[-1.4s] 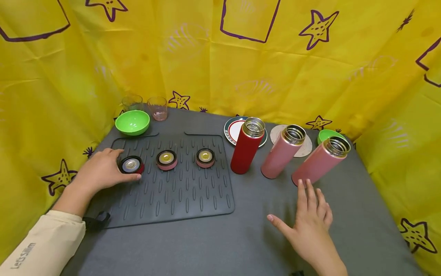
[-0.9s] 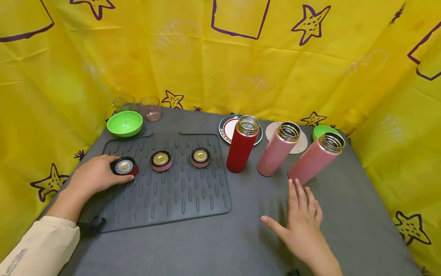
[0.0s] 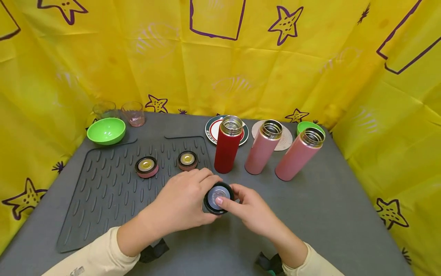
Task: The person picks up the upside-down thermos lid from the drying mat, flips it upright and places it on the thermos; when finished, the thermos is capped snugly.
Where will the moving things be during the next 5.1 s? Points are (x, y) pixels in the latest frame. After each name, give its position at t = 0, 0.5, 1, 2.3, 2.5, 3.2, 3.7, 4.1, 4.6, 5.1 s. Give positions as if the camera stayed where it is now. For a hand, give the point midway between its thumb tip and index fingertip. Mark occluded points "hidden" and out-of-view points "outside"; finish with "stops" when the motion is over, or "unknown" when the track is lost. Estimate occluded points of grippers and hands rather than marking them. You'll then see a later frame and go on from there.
red thermos lid: (219, 198) (221, 199) (222, 191) (207, 181) (199, 176) (189, 170) (195, 164) (207, 160) (241, 171) (255, 179)
red thermos: (227, 146) (227, 146) (227, 146) (227, 146) (227, 146) (228, 146) (230, 150) (239, 178) (242, 207) (240, 213)
left hand: (215, 200) (220, 200) (217, 193) (211, 187) (203, 180) (193, 175) (198, 168) (211, 164) (246, 176) (258, 184)
right hand: (215, 200) (216, 200) (222, 193) (231, 182) (234, 174) (219, 162) (221, 168) (228, 194) (230, 218) (231, 218)

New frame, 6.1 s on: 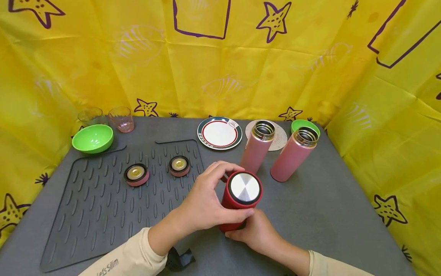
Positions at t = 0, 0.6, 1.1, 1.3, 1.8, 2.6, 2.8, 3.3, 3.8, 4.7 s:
red thermos: (232, 223) (232, 225) (232, 225) (231, 208) (232, 210) stops

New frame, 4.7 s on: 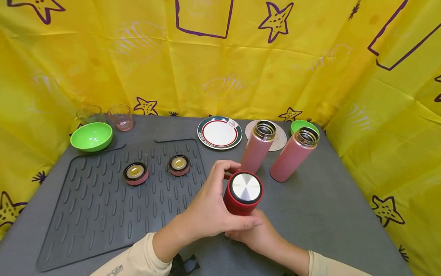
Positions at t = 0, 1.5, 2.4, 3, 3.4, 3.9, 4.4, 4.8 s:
red thermos lid: (245, 190) (244, 188) (246, 188) (247, 188) (246, 185) (238, 162) (225, 129) (223, 125)
red thermos: (235, 210) (230, 206) (235, 209) (232, 220) (233, 205) (231, 185) (221, 152) (219, 150)
left hand: (248, 192) (247, 192) (248, 193) (247, 192) (244, 187) (176, 173) (157, 180) (160, 183)
right hand: (224, 225) (224, 224) (224, 225) (224, 223) (224, 222) (221, 202) (214, 170) (212, 167)

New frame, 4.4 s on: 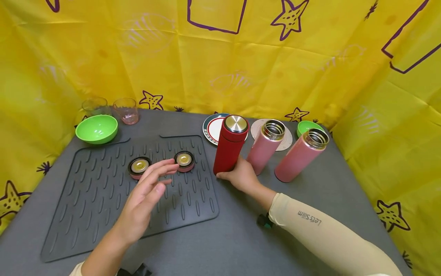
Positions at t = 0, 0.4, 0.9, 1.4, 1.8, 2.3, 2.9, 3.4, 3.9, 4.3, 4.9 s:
pink thermos lid: (140, 167) (140, 167) (140, 167) (141, 166) (141, 166) (146, 168) (206, 198) (213, 198) (217, 192) (216, 194) (207, 191)
left hand: (166, 177) (168, 180) (160, 174) (138, 165) (138, 168) (145, 170) (205, 201) (217, 204) (212, 187) (220, 199) (211, 196)
right hand: (220, 168) (218, 165) (219, 166) (220, 198) (216, 214) (214, 211) (205, 200) (209, 198) (218, 192) (219, 199) (257, 175)

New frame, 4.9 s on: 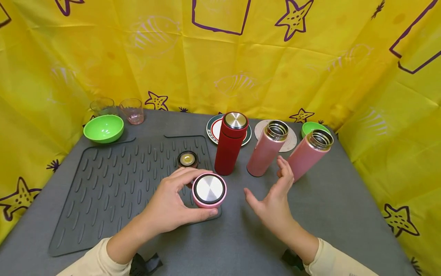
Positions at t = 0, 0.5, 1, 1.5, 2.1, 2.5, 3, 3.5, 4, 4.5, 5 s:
pink thermos lid: (209, 190) (209, 191) (211, 190) (211, 191) (216, 193) (223, 188) (266, 190) (269, 191) (265, 192) stops
pink thermos: (267, 150) (267, 150) (266, 149) (262, 162) (254, 192) (253, 207) (249, 217) (248, 216) (247, 208) stops
left hand: (213, 195) (213, 196) (214, 197) (215, 197) (219, 198) (227, 194) (268, 198) stops
right hand: (259, 175) (256, 167) (254, 166) (250, 177) (240, 212) (238, 224) stops

